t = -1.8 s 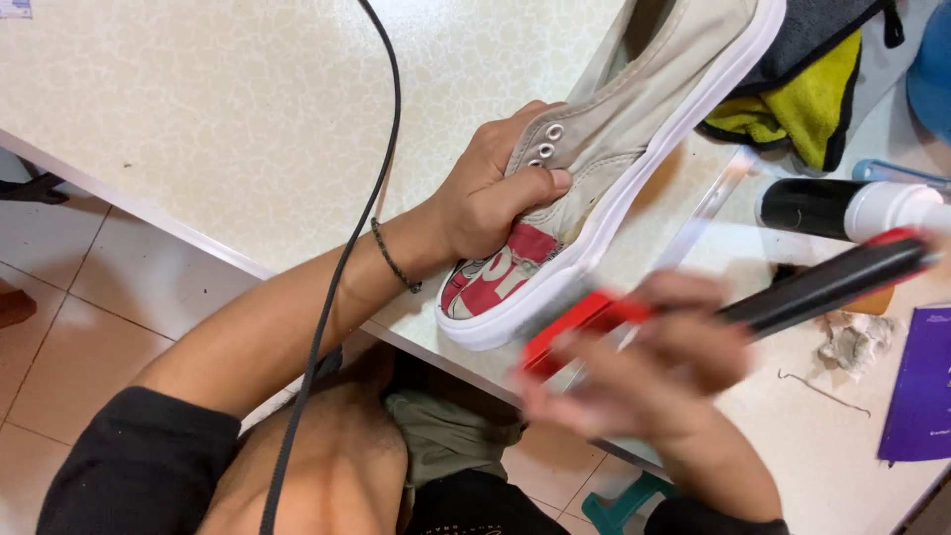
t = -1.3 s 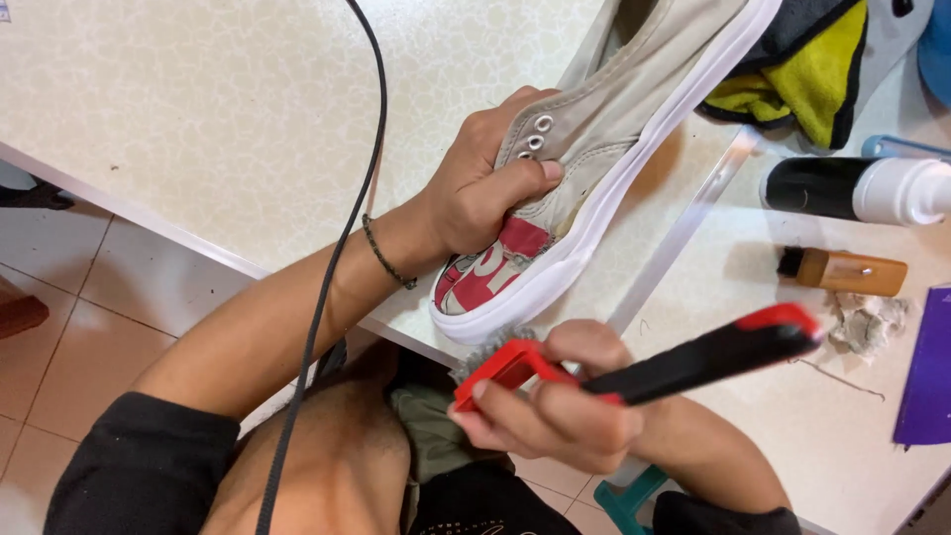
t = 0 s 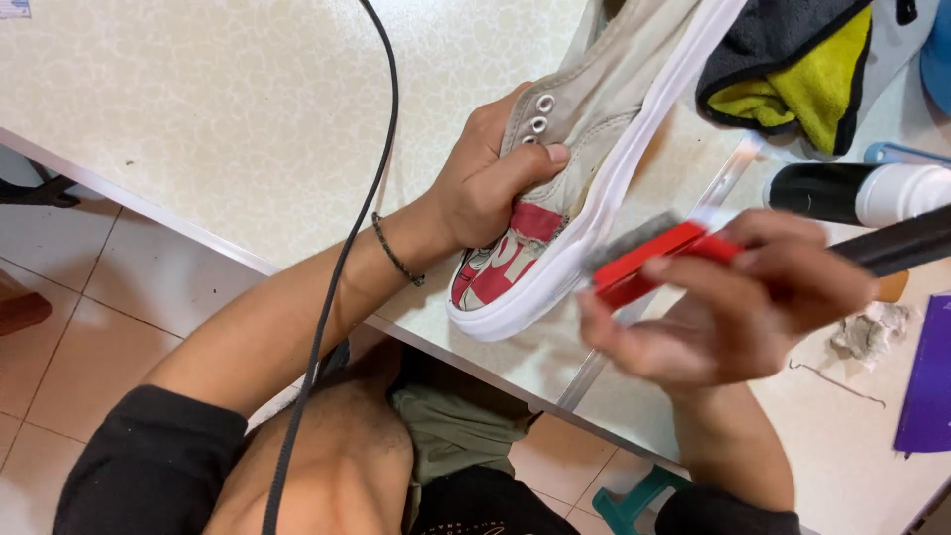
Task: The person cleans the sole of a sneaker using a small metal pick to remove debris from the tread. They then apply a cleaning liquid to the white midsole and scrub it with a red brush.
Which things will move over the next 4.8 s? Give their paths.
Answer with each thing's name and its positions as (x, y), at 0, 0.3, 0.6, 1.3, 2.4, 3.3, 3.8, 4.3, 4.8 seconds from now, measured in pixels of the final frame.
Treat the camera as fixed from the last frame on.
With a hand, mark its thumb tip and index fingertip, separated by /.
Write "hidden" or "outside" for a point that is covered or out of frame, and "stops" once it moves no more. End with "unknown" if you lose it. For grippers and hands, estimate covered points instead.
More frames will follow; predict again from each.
beige canvas sneaker with red toe print: (594, 141) (603, 143) (606, 148) (595, 143) (603, 148) (614, 155) (608, 151) stops
red wire brush with black handle: (773, 262) (694, 344) (615, 396) (751, 281) (774, 260) (635, 387) (720, 310) (770, 270) (600, 374)
left hand: (554, 150)/(541, 153) (559, 164)/(556, 166) (554, 162)/(575, 141) (554, 152)/(577, 136) (557, 164)/(568, 156) (559, 178)/(605, 131) (564, 169)/(592, 150) (557, 166)/(548, 169) (557, 170)/(590, 141)
right hand: (546, 317)/(630, 277) (624, 356)/(490, 400) (515, 359)/(484, 394) (573, 302)/(631, 291) (556, 314)/(612, 288) (515, 376)/(488, 403) (511, 378)/(537, 331) (575, 304)/(642, 279) (534, 344)/(501, 397)

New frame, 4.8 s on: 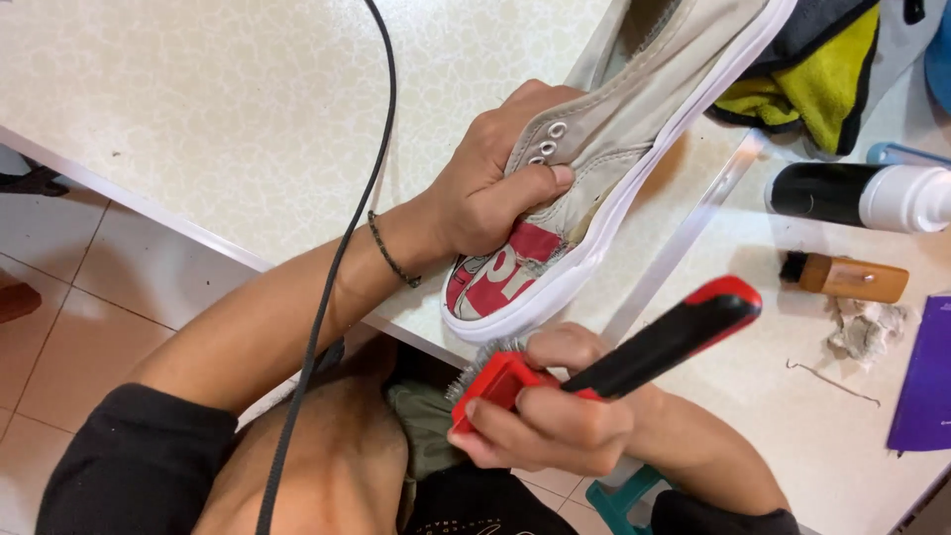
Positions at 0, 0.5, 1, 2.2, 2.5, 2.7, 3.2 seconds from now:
beige canvas sneaker with red toe print: (614, 155) (606, 146) (612, 150) (610, 144) (608, 147) (603, 146) (594, 130)
red wire brush with black handle: (602, 377) (752, 281) (779, 285) (711, 313) (783, 250) (690, 355) (776, 265)
left hand: (565, 174)/(598, 145) (565, 158)/(576, 155) (565, 161)/(561, 168) (560, 160)/(545, 164) (564, 159)/(548, 170) (558, 159)/(575, 146) (552, 141)/(543, 142)
right hand: (536, 347)/(503, 399) (585, 311)/(595, 317) (592, 303)/(656, 291) (535, 326)/(603, 305) (579, 305)/(643, 275) (500, 380)/(514, 359) (546, 320)/(602, 273)

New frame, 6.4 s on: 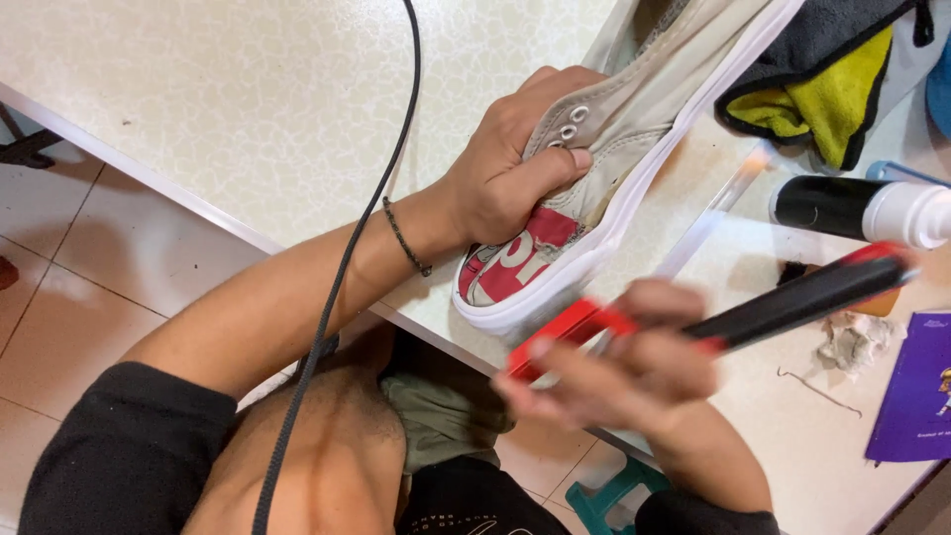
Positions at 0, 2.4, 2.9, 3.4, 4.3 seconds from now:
red wire brush with black handle: (706, 331) (634, 379) (776, 294) (745, 310) (619, 392)
left hand: (585, 152)/(620, 123) (587, 158)/(610, 144) (587, 148)/(586, 146) (582, 157)/(590, 152) (588, 158)/(606, 145)
right hand: (583, 341)/(574, 349) (527, 356)/(489, 389) (709, 256)/(798, 295) (567, 342)/(633, 306) (599, 366)/(484, 412)

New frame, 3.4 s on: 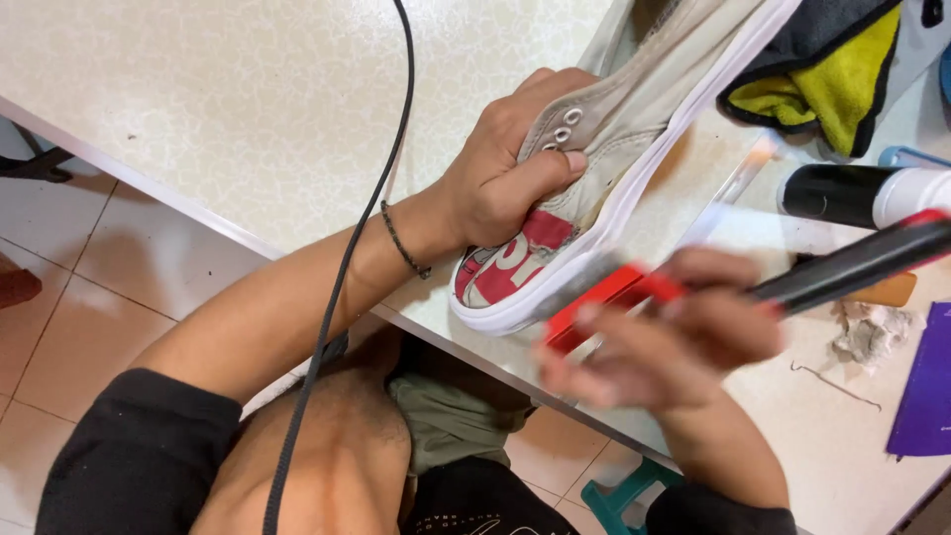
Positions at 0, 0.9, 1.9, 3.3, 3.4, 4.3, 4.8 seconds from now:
beige canvas sneaker with red toe print: (623, 143) (624, 134) (624, 138) (615, 121) (618, 123) (624, 142) (624, 140)
red wire brush with black handle: (747, 302) (623, 387) (725, 321) (748, 298) (776, 248) (670, 363) (708, 354)
left hand: (577, 151)/(586, 147) (583, 153)/(602, 139) (579, 147)/(593, 134) (582, 135)/(567, 137) (573, 139)/(554, 145) (577, 158)/(618, 114) (586, 158)/(631, 116)
right hand: (568, 338)/(634, 301) (602, 361)/(488, 409) (594, 326)/(599, 327) (675, 279)/(719, 306) (591, 306)/(648, 288) (497, 372)/(579, 374) (515, 340)/(494, 344)

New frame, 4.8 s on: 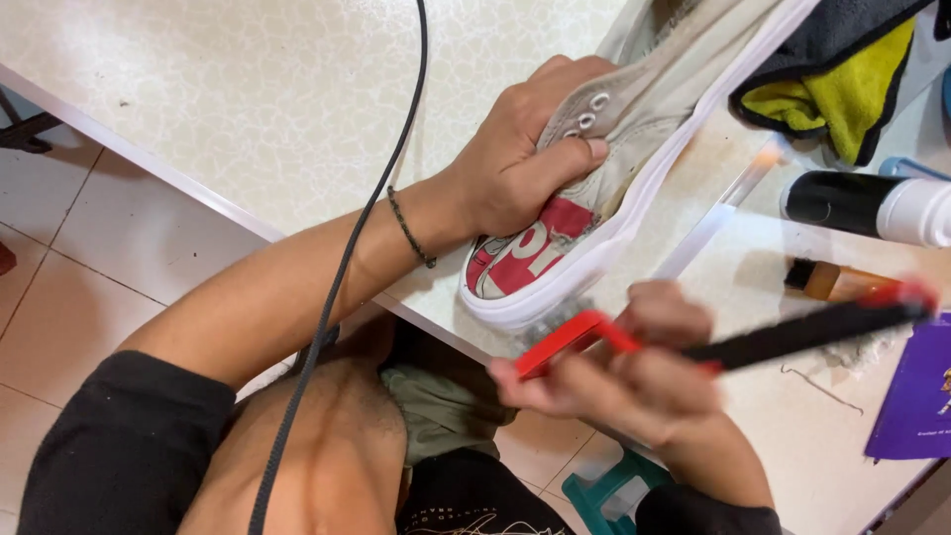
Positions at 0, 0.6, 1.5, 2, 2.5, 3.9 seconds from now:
red wire brush with black handle: (713, 354) (713, 336) (665, 388) (757, 264) (736, 317) (692, 409)
right hand: (517, 333)/(498, 336) (601, 322)/(604, 326) (568, 348)/(467, 387) (642, 288)/(702, 307) (567, 337)/(609, 326) (556, 348)/(485, 352)

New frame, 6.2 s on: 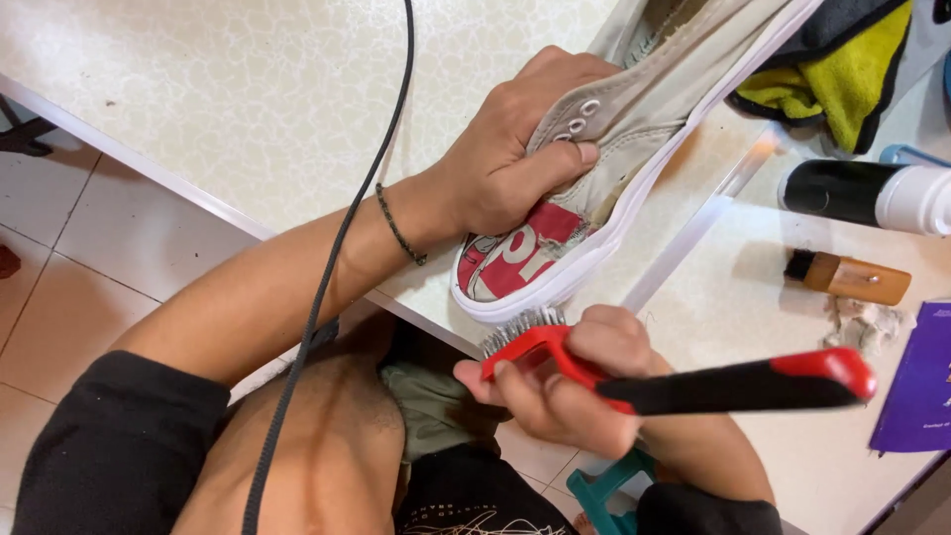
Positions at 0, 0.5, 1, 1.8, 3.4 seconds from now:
beige canvas sneaker with red toe print: (636, 137) (626, 120) (637, 132) (633, 137) (629, 132)
red wire brush with black handle: (664, 392) (734, 281) (755, 236) (734, 248) (719, 310)
right hand: (590, 355)/(465, 384) (648, 261)/(707, 298) (590, 280)/(669, 251) (587, 313)/(662, 275) (549, 301)/(622, 286)

